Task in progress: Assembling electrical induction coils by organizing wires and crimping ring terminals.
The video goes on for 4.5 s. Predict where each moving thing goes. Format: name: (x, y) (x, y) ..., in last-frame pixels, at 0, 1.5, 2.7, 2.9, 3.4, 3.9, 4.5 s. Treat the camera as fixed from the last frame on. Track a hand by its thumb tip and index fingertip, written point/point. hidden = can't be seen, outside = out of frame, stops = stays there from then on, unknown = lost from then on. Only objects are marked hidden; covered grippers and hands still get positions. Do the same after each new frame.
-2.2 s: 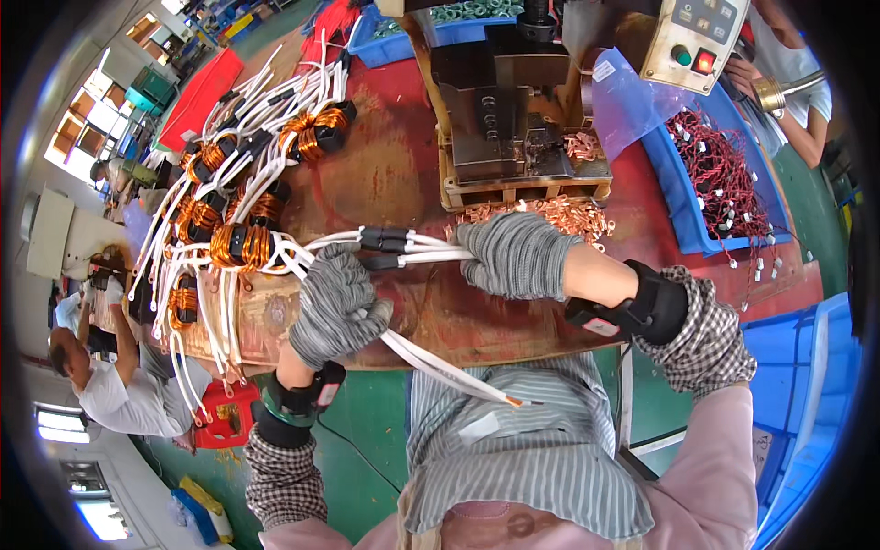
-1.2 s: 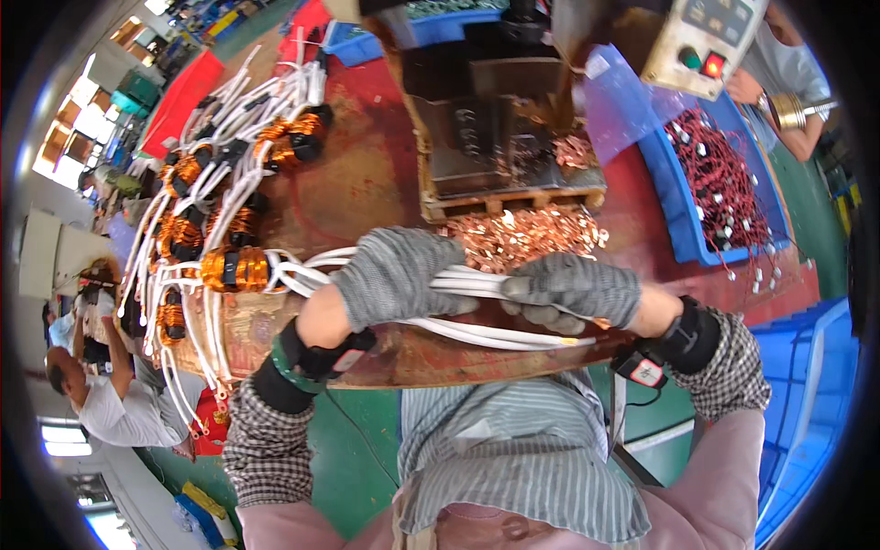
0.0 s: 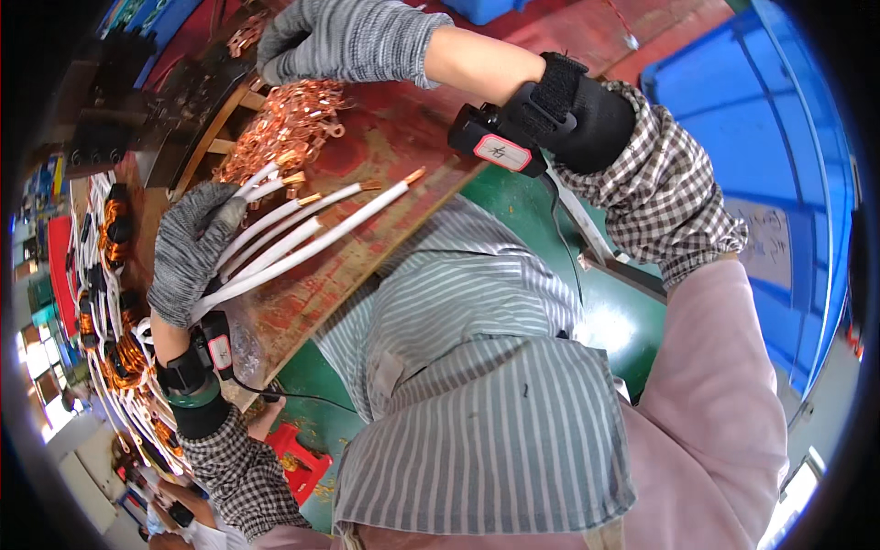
copper induction coil with white leads: (126, 357) (104, 343) (101, 342) (100, 344) (110, 345) (110, 348) (105, 336)
copper ring terminal: hidden hidden (253, 120) (251, 118) (218, 101) (195, 107) (196, 93)
left hand: (235, 211)/(236, 198) (249, 141)/(249, 125) (245, 141)/(252, 127) (246, 135)/(252, 120) (188, 219)/(186, 186) (169, 200)/(167, 174) (158, 194)/(162, 165)
right hand: (283, 81)/(274, 77) (294, 103)/(295, 111) (266, 112)/(258, 114) (267, 109)/(260, 102) (225, 81)/(229, 78) (201, 92)/(205, 87) (200, 77)/(203, 74)

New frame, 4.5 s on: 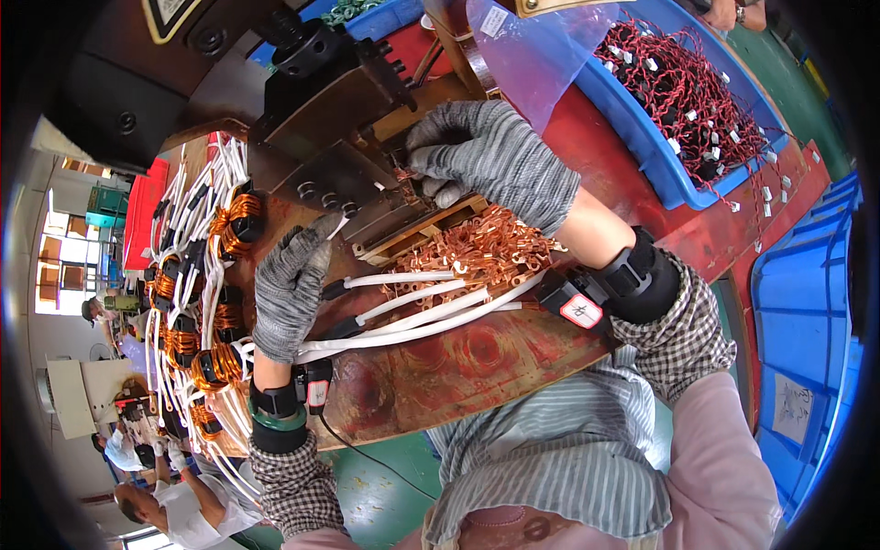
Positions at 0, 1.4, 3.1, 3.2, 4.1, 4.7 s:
left hand: (322, 250)/(331, 220) (324, 254)/(326, 233) (320, 257)/(325, 228) (321, 257)/(325, 230) (332, 252)/(330, 239) (330, 252)/(332, 234)
right hand: (416, 160)/(413, 154) (306, 64)/(337, 11) (523, 105)/(509, 92) (523, 106)/(509, 92) (255, 82)/(334, 35) (286, 102)/(290, 27)

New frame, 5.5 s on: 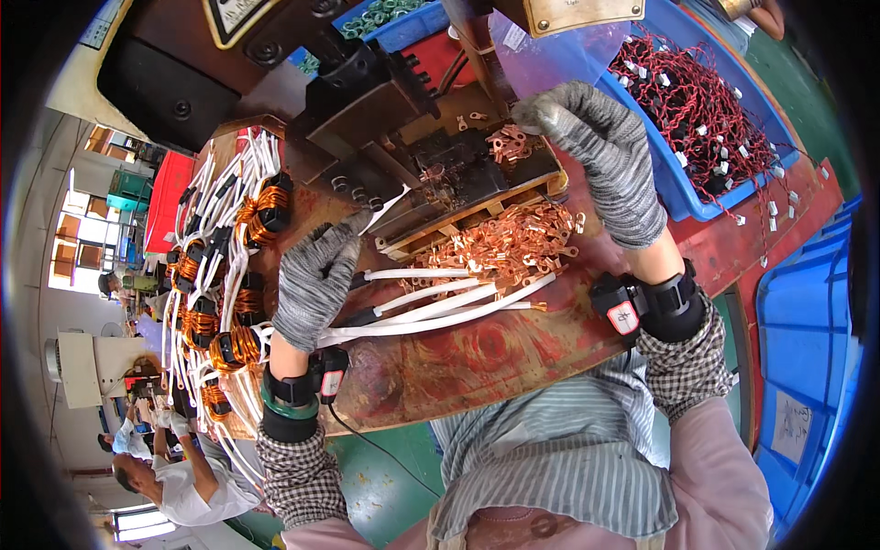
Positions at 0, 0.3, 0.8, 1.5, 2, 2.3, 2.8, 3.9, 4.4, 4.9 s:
copper ring terminal: hidden (447, 209) (467, 240) (491, 279) stops
copper ring terminal: hidden hidden hidden hidden hidden hidden hidden (434, 225) (426, 186) (423, 176)
left hand: (350, 245)/(358, 220) (351, 265)/(361, 240) (396, 278)/(398, 257) (412, 284)/(409, 262) (400, 269)/(402, 252) (433, 270)/(439, 245) (438, 257)/(443, 237) (369, 262)/(378, 233) (359, 238)/(360, 212) (353, 235)/(353, 214)
right hand: (547, 114)/(528, 108) (519, 142)/(512, 155) (451, 257)/(454, 257) (496, 266)/(499, 255) (517, 266)/(506, 251) (517, 260)/(511, 248) (495, 241)/(499, 220) (454, 219)/(449, 208) (440, 172)/(433, 163) (433, 162)/(430, 154)

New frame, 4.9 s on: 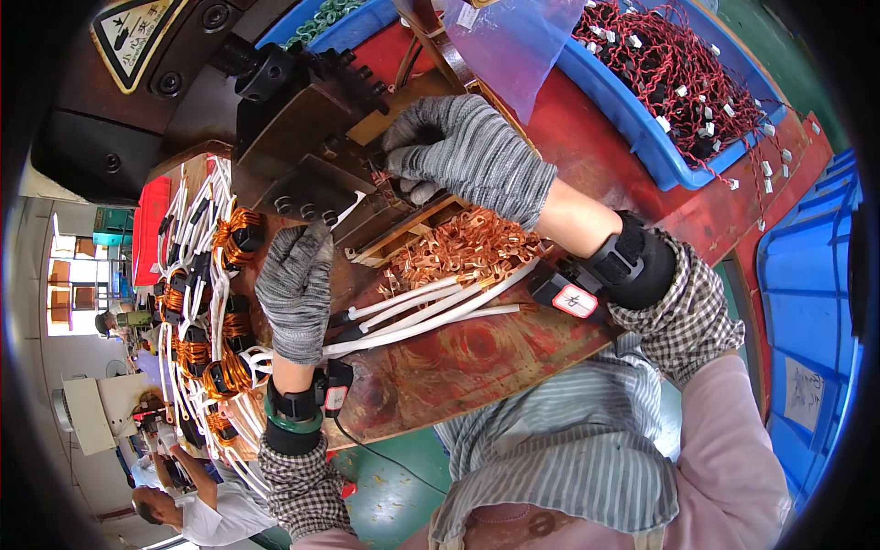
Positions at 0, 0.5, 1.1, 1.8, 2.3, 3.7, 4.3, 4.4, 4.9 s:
copper induction coil with white leads: (227, 377) (229, 376) (228, 378) (223, 387) (224, 382) (225, 393) stops
copper ring terminal: (469, 276) (469, 276) (469, 276) (469, 276) (476, 281) (403, 285) (471, 339) stops
copper ring terminal: (384, 177) (385, 177) (399, 208) (415, 242) (438, 244) (394, 259) (469, 337) stops
left hand: (323, 248)/(319, 226) (324, 248)/(321, 226) (326, 249)/(322, 227) (366, 290)/(369, 267) (379, 315)/(367, 293) (338, 306)/(322, 286) (403, 319)/(392, 296) (397, 303)/(384, 287) (420, 292)/(424, 259)
right hand: (392, 161)/(389, 153) (395, 158)/(396, 153) (431, 102)/(431, 111) (440, 232)/(445, 237) (462, 239)/(462, 220) (473, 328)/(465, 306) (421, 286)/(415, 264) (424, 291)/(423, 268) (503, 245)/(485, 230)

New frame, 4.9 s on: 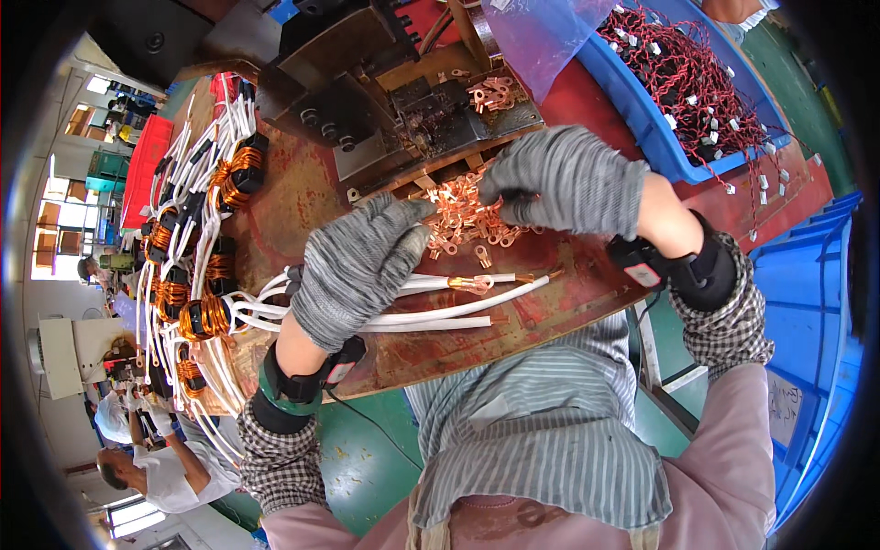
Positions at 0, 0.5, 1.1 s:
copper ring terminal: hidden (470, 204) (455, 185)
left hand: (420, 240)/(428, 208) (428, 224)/(435, 206) (409, 216)/(415, 197)
right hand: (507, 207)/(491, 192) (506, 209)/(495, 200) (469, 185)/(482, 186)

